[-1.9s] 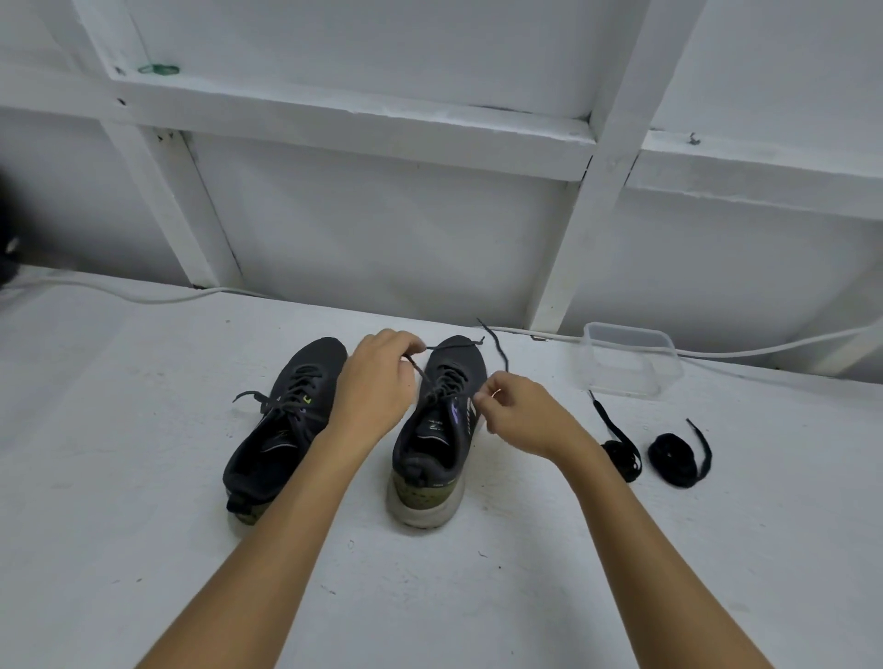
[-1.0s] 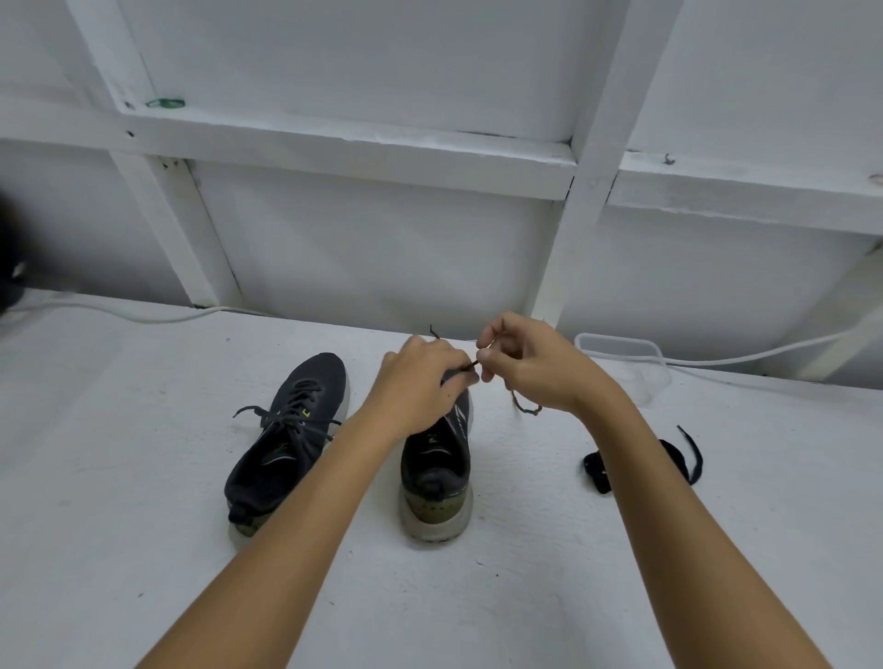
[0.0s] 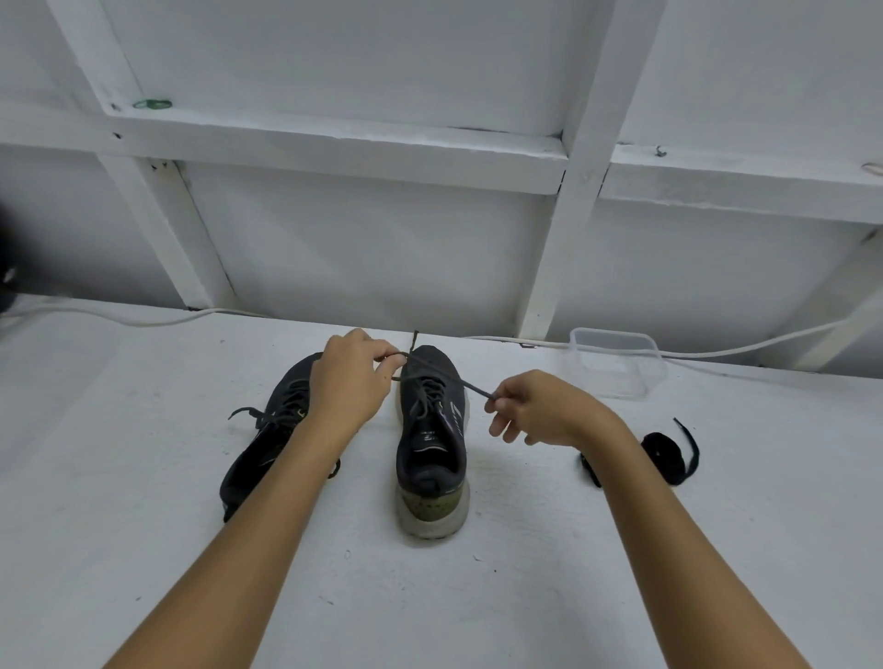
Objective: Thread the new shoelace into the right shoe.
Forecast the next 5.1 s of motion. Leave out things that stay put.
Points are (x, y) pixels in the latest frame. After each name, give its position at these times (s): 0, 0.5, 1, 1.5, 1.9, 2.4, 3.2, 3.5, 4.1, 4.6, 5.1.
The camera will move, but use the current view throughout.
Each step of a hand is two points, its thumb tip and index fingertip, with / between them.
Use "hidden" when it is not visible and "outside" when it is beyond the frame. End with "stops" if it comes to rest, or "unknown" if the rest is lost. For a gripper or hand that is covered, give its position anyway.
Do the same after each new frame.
left hand: (399, 349)/(399, 353) (443, 395)/(436, 417) (447, 415)/(443, 427) (450, 412)/(448, 426) (455, 409)/(454, 424) (452, 417)/(456, 421) (388, 331)/(394, 339) (436, 403)/(425, 404) (441, 390)/(440, 399) (436, 418)/(429, 420) (423, 358)/(423, 376)
right hand: (502, 402)/(489, 416) (490, 403)/(486, 409) (464, 411)/(459, 403) (469, 409)/(459, 402) (468, 409)/(459, 404) (459, 441)/(454, 420) (425, 439)/(444, 417) (424, 431)/(443, 421) (431, 435)/(447, 424) (428, 434)/(447, 429) (434, 410)/(447, 406)

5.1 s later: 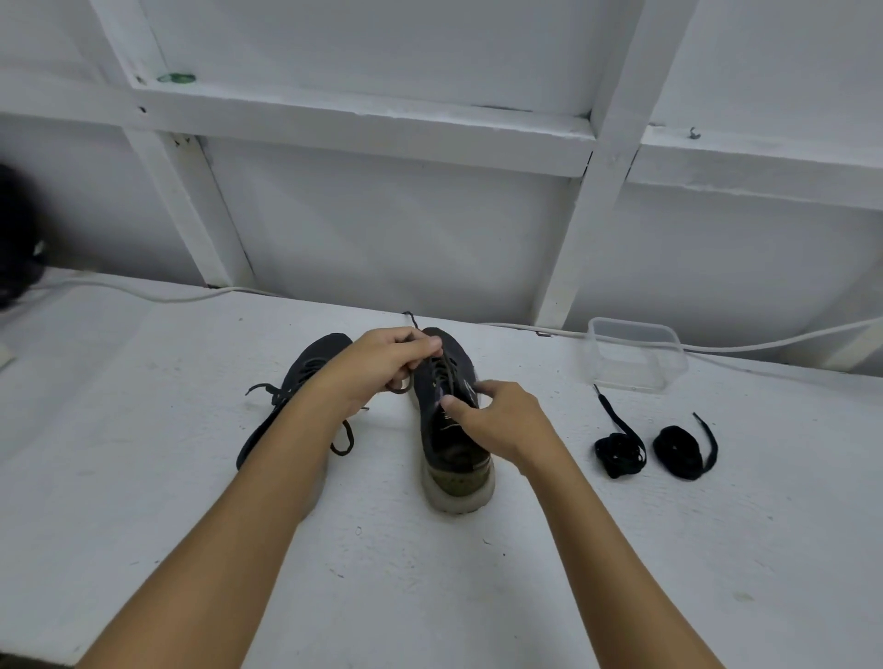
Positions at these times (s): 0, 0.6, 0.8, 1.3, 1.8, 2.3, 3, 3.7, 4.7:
left hand: (440, 340)/(439, 358) (437, 364)/(434, 369) (460, 359)/(443, 369) (401, 408)/(382, 381) (402, 372)/(410, 370) (437, 359)/(438, 360) (445, 365)/(443, 365) (425, 365)/(428, 370) (427, 371)/(417, 392)
right hand: (448, 392)/(461, 389) (515, 358)/(505, 367) (501, 385)/(491, 397) (495, 428)/(482, 417) (484, 381)/(487, 385) (456, 363)/(452, 364) (456, 369)/(453, 370) (472, 368)/(471, 375) (477, 368)/(475, 379)

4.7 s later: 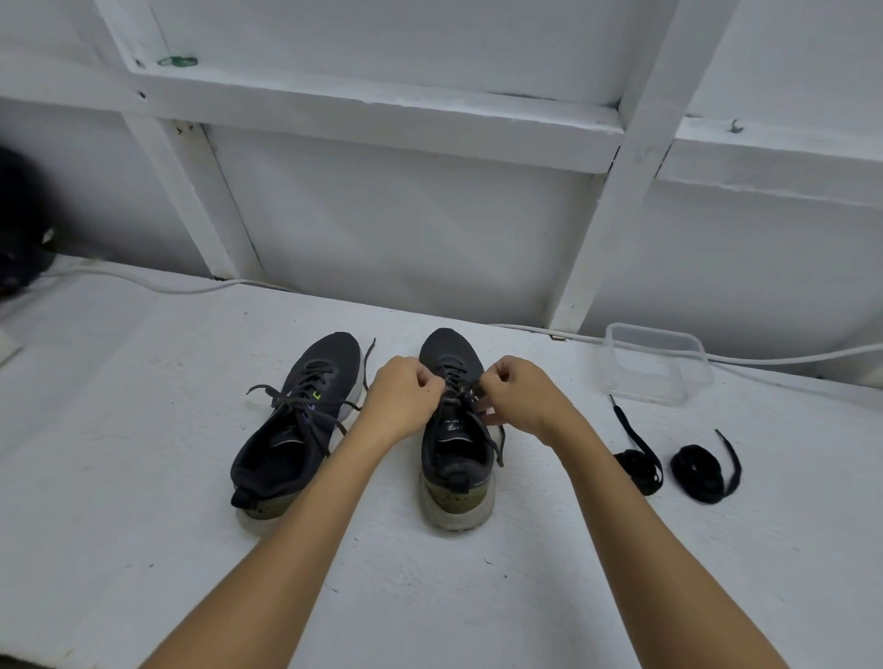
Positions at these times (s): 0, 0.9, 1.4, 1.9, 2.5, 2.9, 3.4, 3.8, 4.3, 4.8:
left hand: (431, 379)/(421, 400) (445, 378)/(437, 384) (427, 376)/(432, 391) (431, 371)/(434, 382) (447, 409)/(456, 395) (445, 412)/(452, 412) (421, 391)/(434, 394) (397, 386)/(414, 384) (433, 391)/(426, 401) (430, 413)/(445, 400)
right hand: (485, 377)/(483, 387) (460, 389)/(462, 393) (483, 378)/(482, 387) (473, 379)/(474, 393) (471, 416)/(464, 410) (481, 406)/(464, 402) (475, 418)/(465, 404) (509, 386)/(498, 399) (462, 425)/(446, 412) (495, 402)/(478, 410)

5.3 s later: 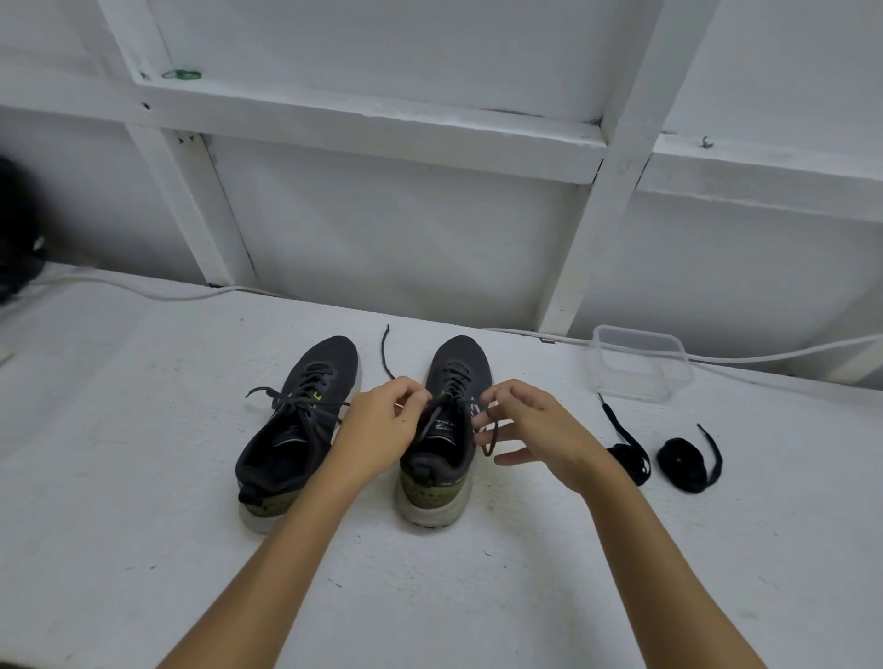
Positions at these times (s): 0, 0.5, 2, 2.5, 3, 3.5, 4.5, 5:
dark gray sneaker with olive heel: (444, 429) (444, 429) (464, 422) (453, 423) stops
dark gray shoelace: (453, 389) (452, 390) (456, 376) (448, 381) (450, 378) (462, 370) (452, 381) (455, 384)
left hand: (425, 393)/(430, 405) (408, 398)/(410, 402) (448, 404)/(440, 399) (442, 408)/(431, 393) (434, 330)/(474, 323) (455, 381)/(454, 379) (315, 360)/(325, 353) (439, 391)/(451, 382)
right hand: (497, 388)/(479, 405) (500, 396)/(499, 401) (524, 355)/(528, 324) (557, 338)/(559, 317) (441, 362)/(444, 363) (466, 349)/(466, 358) (517, 376)/(512, 384) (472, 394)/(461, 389)

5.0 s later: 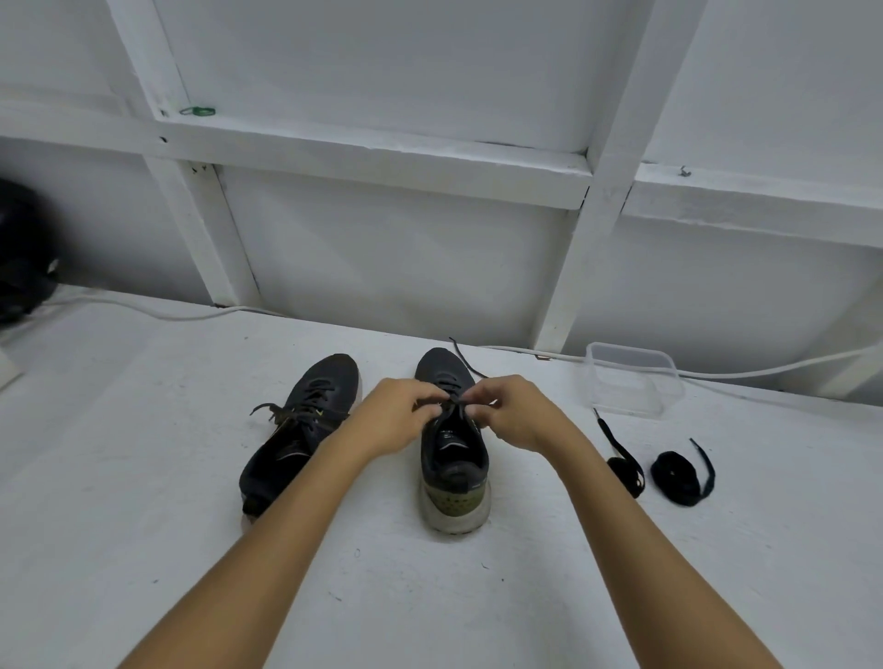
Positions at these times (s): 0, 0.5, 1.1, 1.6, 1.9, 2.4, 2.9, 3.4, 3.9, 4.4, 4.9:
left hand: (437, 405)/(449, 397) (403, 406)/(412, 387) (411, 404)/(412, 416) (390, 422)/(411, 422) (397, 405)/(413, 392) (423, 388)/(429, 368) (429, 387)/(431, 366) (449, 392)/(441, 372) (454, 390)/(465, 377) (457, 382)/(462, 390) (449, 392)/(453, 389)
right hand: (469, 409)/(458, 404) (476, 414)/(468, 413) (476, 418)/(476, 426) (514, 428)/(495, 430) (516, 413)/(490, 398) (481, 398)/(477, 370) (481, 408)/(480, 374) (465, 386)/(482, 377) (462, 398)/(456, 388) (471, 392)/(459, 393) (468, 397)/(462, 393)

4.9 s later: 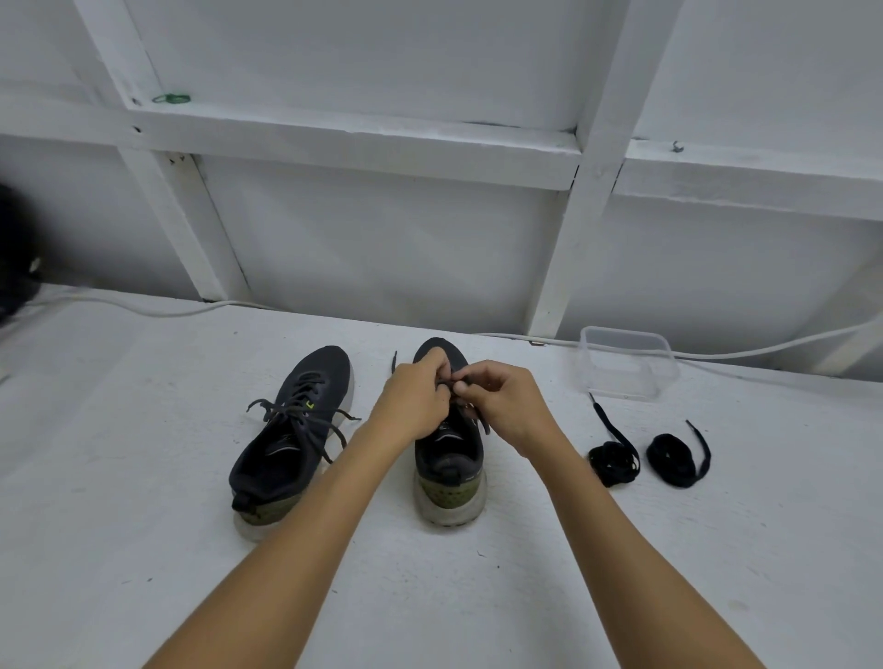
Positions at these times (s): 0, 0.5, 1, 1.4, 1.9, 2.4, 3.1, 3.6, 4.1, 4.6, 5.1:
left hand: (441, 381)/(444, 378) (421, 374)/(430, 364) (399, 382)/(409, 380) (409, 390)/(413, 390) (397, 382)/(409, 376) (397, 381)/(410, 377) (389, 383)/(396, 377) (384, 374)/(391, 376) (385, 373)/(393, 374) (382, 374)/(389, 375) (376, 381)/(383, 383)
right hand: (460, 386)/(454, 382) (464, 390)/(460, 390) (485, 396)/(476, 394) (476, 400)/(470, 397) (486, 379)/(470, 403) (456, 426)/(461, 414) (472, 410)/(466, 412) (488, 419)/(482, 432) (506, 404)/(494, 420) (512, 398)/(507, 418) (524, 406)/(517, 425)

